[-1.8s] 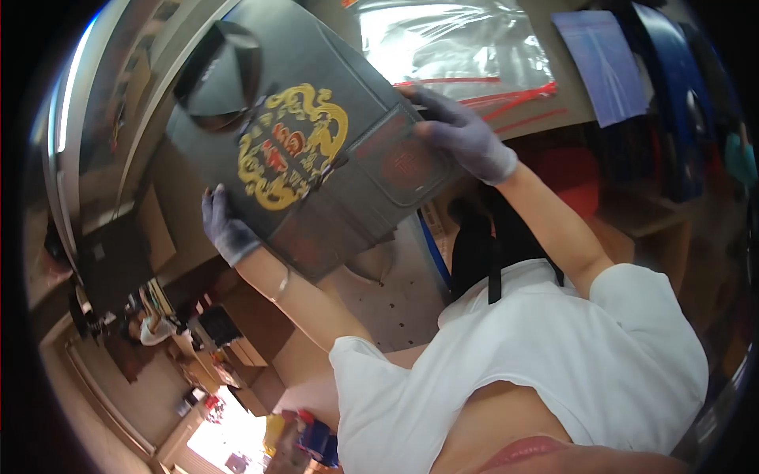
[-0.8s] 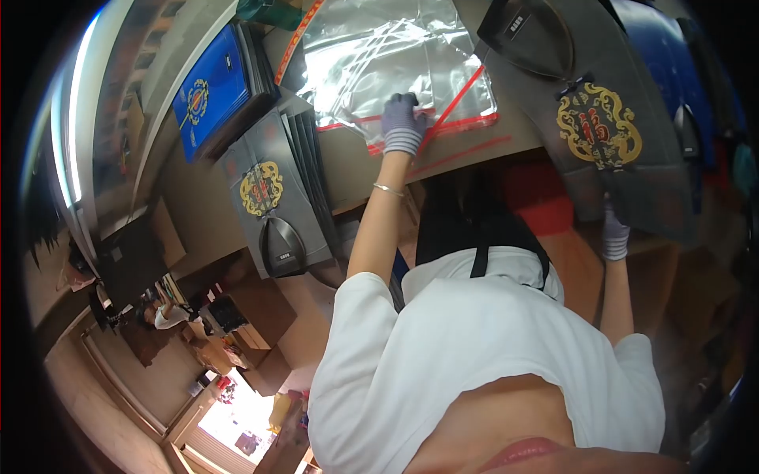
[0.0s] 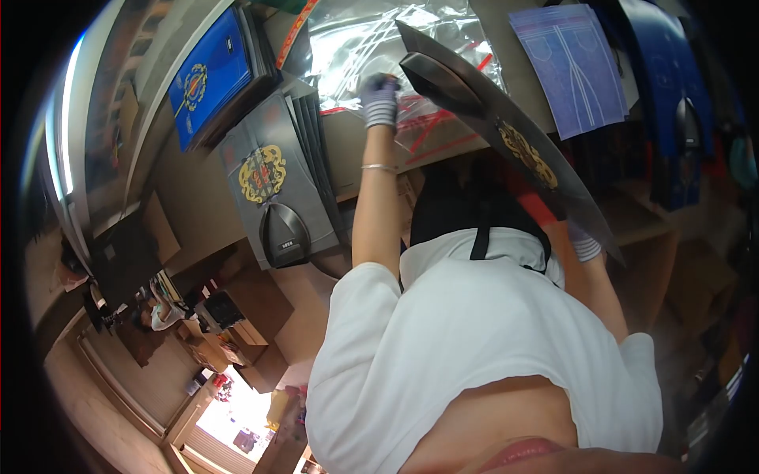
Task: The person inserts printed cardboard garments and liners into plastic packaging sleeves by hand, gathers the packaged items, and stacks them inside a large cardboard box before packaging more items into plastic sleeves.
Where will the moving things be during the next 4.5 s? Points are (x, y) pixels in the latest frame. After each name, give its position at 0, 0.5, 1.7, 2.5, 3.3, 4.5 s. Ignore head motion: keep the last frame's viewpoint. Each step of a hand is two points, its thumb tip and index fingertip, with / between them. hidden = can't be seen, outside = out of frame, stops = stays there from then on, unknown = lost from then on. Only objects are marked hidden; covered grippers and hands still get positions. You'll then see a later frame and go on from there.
gray cardboard shirt with gold emblem: (519, 146) (576, 160) (508, 117) (462, 140) (450, 120) (544, 49)
clear plastic sleeve with red strip: (391, 53) (392, 62) (405, 60) (402, 64) (439, 114) (545, 58)
clear plastic sleeve with red strip: hidden hidden hidden hidden (338, 70) (435, 77)
left hand: (391, 81)/(391, 81) (384, 91)/(379, 92) (404, 134)/(407, 134) (377, 119)/(376, 120) (426, 211)/(426, 209) (377, 34)/(366, 33)
right hand: (572, 208)/(576, 198) (638, 218)/(631, 198) (535, 182)/(531, 172) (483, 51)/(488, 47) (529, 178)/(527, 176) (579, 147)/(577, 135)

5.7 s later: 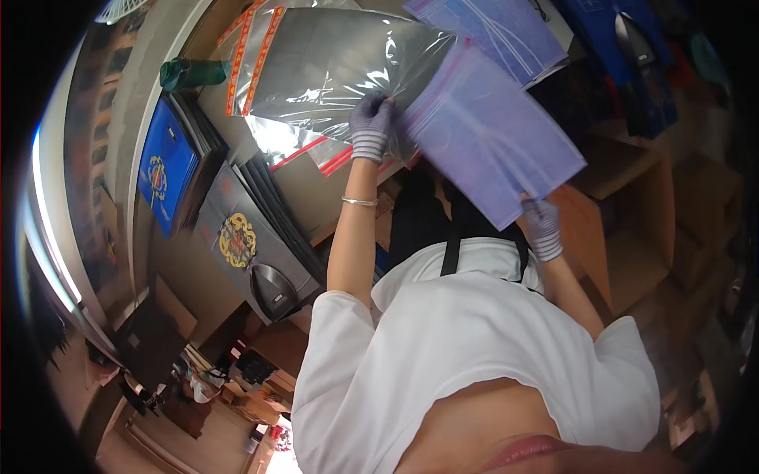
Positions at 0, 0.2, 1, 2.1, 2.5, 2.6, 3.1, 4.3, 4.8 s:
gray cardboard shirt with gold emblem: (350, 73) (348, 84) (348, 117) (324, 137) (317, 131) (319, 138) (553, 155) (490, 189) (490, 189)
clear plastic sleeve with red strip: (350, 77) (347, 87) (349, 125) (319, 142) (312, 135) (314, 141) (551, 156) (487, 189) (487, 189)
purple printed trousers liner: (492, 136) (461, 128) (348, 111) (342, 128) (337, 127) (335, 132) (545, 157) hidden hidden
gray cardboard shirt with gold emblem: (241, 243) (241, 243) (241, 243) (241, 243) (241, 243) (241, 243) (240, 244) (475, 17) (503, 128)
clear plastic sleeve with red strip: (326, 145) (326, 145) (326, 145) (326, 145) (326, 145) (326, 145) (326, 145) (338, 85) (321, 91)
left hand: (392, 101)/(389, 97) (399, 107)/(395, 102) (375, 198)/(388, 195) (323, 210)/(340, 184) (306, 212)/(319, 190) (307, 209)/(321, 190) (272, 211)/(245, 217) (382, 114)/(378, 109) (362, 106)/(360, 108)
right hand: (527, 193)/(529, 207) (487, 174)/(485, 181) (401, 191)/(393, 183) (416, 171)/(407, 170) (361, 74)/(371, 68) (349, 87)/(358, 78) (581, 179)/(578, 173) (598, 92)/(587, 77) (576, 196)/(580, 185)

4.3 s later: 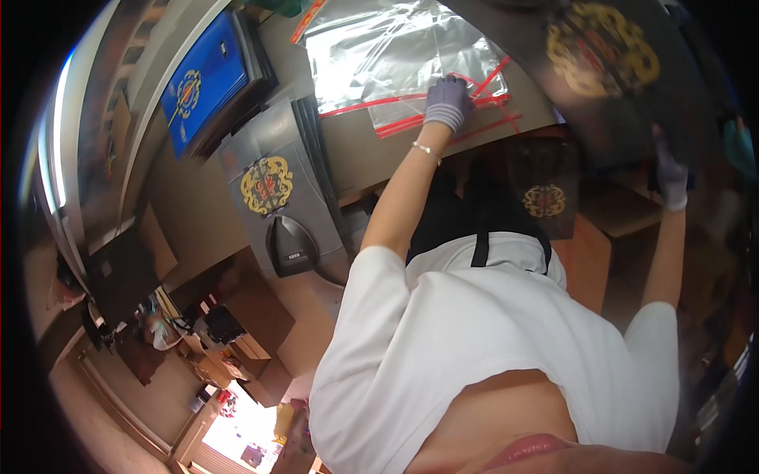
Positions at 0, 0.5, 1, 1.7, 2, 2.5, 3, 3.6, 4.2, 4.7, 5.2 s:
gray cardboard shirt with gold emblem: (599, 50) (579, 143) (558, 136) (535, 148) (535, 140) (534, 144) (530, 143) (485, 134) (456, 137) (452, 137) (429, 104)
clear plastic sleeve with red strip: (415, 57) (395, 56) (391, 48) (397, 60) (396, 63) (397, 66) (393, 66) (407, 59) (394, 55) (409, 67) (430, 103)
left hand: (463, 96)/(460, 90) (444, 82)/(439, 84) (392, 58)/(383, 65) (398, 117)/(383, 112) (396, 133)/(385, 131) (391, 146)/(386, 143) (394, 138)/(390, 137) (392, 111)/(392, 110) (377, 108)/(369, 115) (380, 135)/(380, 139) (423, 194)/(421, 195)
right hand: (659, 140)/(655, 126) (620, 219)/(624, 210) (614, 198)/(616, 185) (608, 162)/(602, 154) (608, 166)/(604, 162) (603, 177)/(596, 168) (598, 179)/(591, 171) (528, 203)/(527, 205) (495, 61)/(492, 58) (498, 84)/(501, 84) (529, 143)/(520, 136)

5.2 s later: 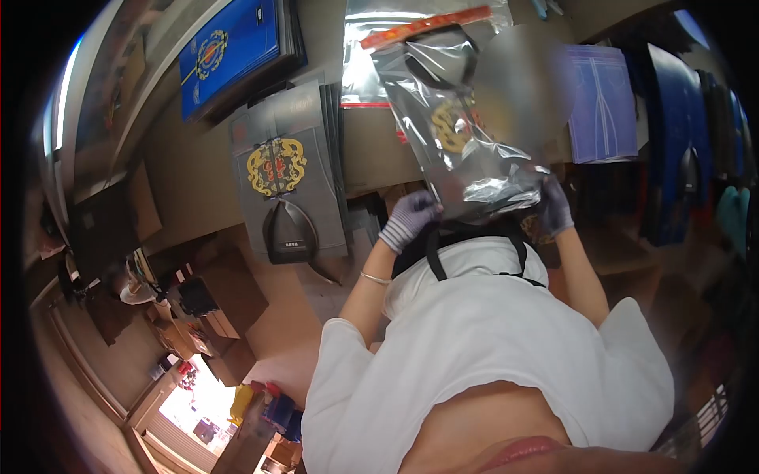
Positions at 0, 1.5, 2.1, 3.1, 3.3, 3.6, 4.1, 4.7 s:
gray cardboard shirt with gold emblem: (463, 121) (479, 73) (493, 91) (474, 109) (467, 115) (462, 114) (449, 96) (599, 165)
clear plastic sleeve with red strip: (460, 118) (475, 76) (488, 93) (475, 111) (467, 117) (462, 113) (449, 99) (598, 166)
purple printed trousers liner: (599, 103) (614, 178) (539, 163) (474, 112) (470, 118) (462, 117) (447, 103) (598, 168)
left hand: (438, 207)/(435, 208) (494, 131)/(492, 125) (506, 147)/(506, 143) (445, 184)/(443, 180) (435, 182)/(436, 180) (436, 185)/(443, 187) (373, 157)/(399, 141) (373, 148)/(395, 136)
right hand: (546, 178)/(538, 169) (618, 229)/(612, 222) (551, 208)/(540, 207) (451, 190)/(450, 182) (511, 182)/(513, 175) (663, 215)/(668, 214) (503, 149)/(497, 149) (687, 196)/(682, 177)

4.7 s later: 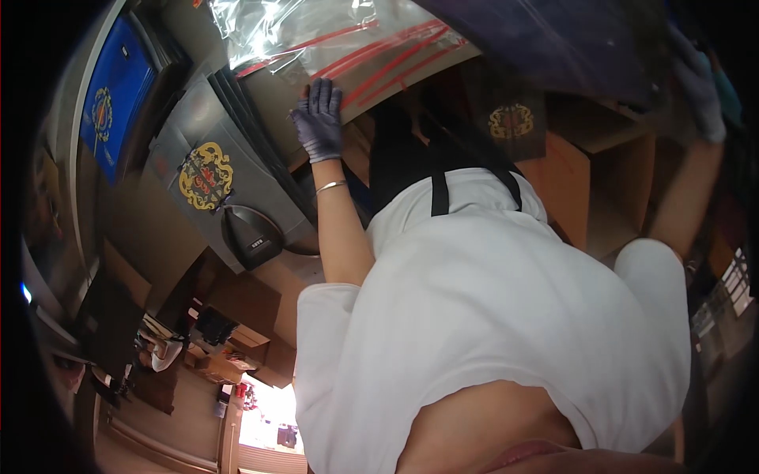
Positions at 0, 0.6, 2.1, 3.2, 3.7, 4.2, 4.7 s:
gray cardboard shirt with gold emblem: (557, 36) (500, 116) hidden hidden hidden hidden hidden
clear plastic sleeve with red strip: (557, 36) (503, 117) hidden (562, 118) stops
purple printed trousers liner: (557, 38) (501, 116) hidden (577, 130) stops
gray cardboard shirt with gold emblem: (211, 180) (211, 180) (588, 53) (464, 75) (595, 96) (497, 82) (532, 57)
clear plastic sleeve with red strip: (326, 30) (326, 30) outside (340, 1) outside (332, 3) (327, 16)
left hand: (288, 109)/(308, 85) (289, 120)/(274, 119) (313, 20)/(310, 18) (346, 28)/(337, 26) (328, 27)/(310, 33) (350, 56)/(321, 57) (346, 98)/(335, 100)
right hand: (679, 59)/(666, 36) (477, 93)/(477, 94) (608, 140)/(613, 130) (563, 152)/(563, 134) (655, 142)/(648, 127) (588, 106)/(581, 104) (600, 115)/(596, 114)

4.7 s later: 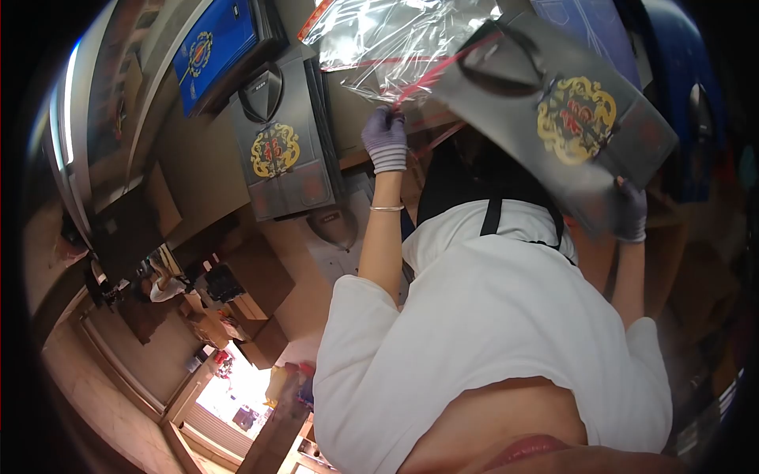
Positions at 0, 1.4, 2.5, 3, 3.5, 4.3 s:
gray cardboard shirt with gold emblem: (569, 115) (551, 128) (523, 112) (444, 119) (435, 119) (437, 105)
clear plastic sleeve with red strip: (401, 41) (399, 53) (405, 43) (412, 32) (406, 35) (418, 43)
left hand: (402, 113)/(393, 112) (402, 129)/(398, 123) (411, 95)/(418, 96) (358, 70)/(357, 73) (350, 88)/(349, 88) (369, 107)/(368, 111)
right hand: (622, 180)/(620, 179) (621, 181)/(618, 177) (569, 168)/(563, 167) (538, 75)/(534, 75) (478, 40)/(480, 39) (483, 30)/(488, 25)

